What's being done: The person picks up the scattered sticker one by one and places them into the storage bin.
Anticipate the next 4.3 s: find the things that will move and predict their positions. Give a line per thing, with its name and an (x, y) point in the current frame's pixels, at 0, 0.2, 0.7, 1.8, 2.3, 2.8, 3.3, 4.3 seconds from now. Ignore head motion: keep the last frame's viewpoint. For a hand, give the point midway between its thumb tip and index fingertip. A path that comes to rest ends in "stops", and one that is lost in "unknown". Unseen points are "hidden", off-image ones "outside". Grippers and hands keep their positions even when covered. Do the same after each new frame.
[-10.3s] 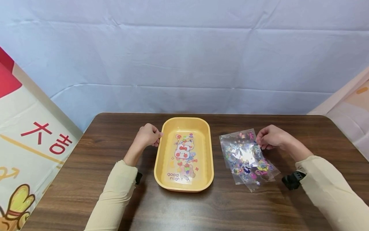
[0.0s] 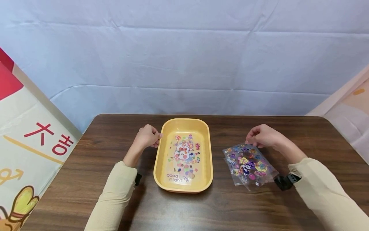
right hand: (250, 141) (253, 143) (258, 148) (259, 152) stops

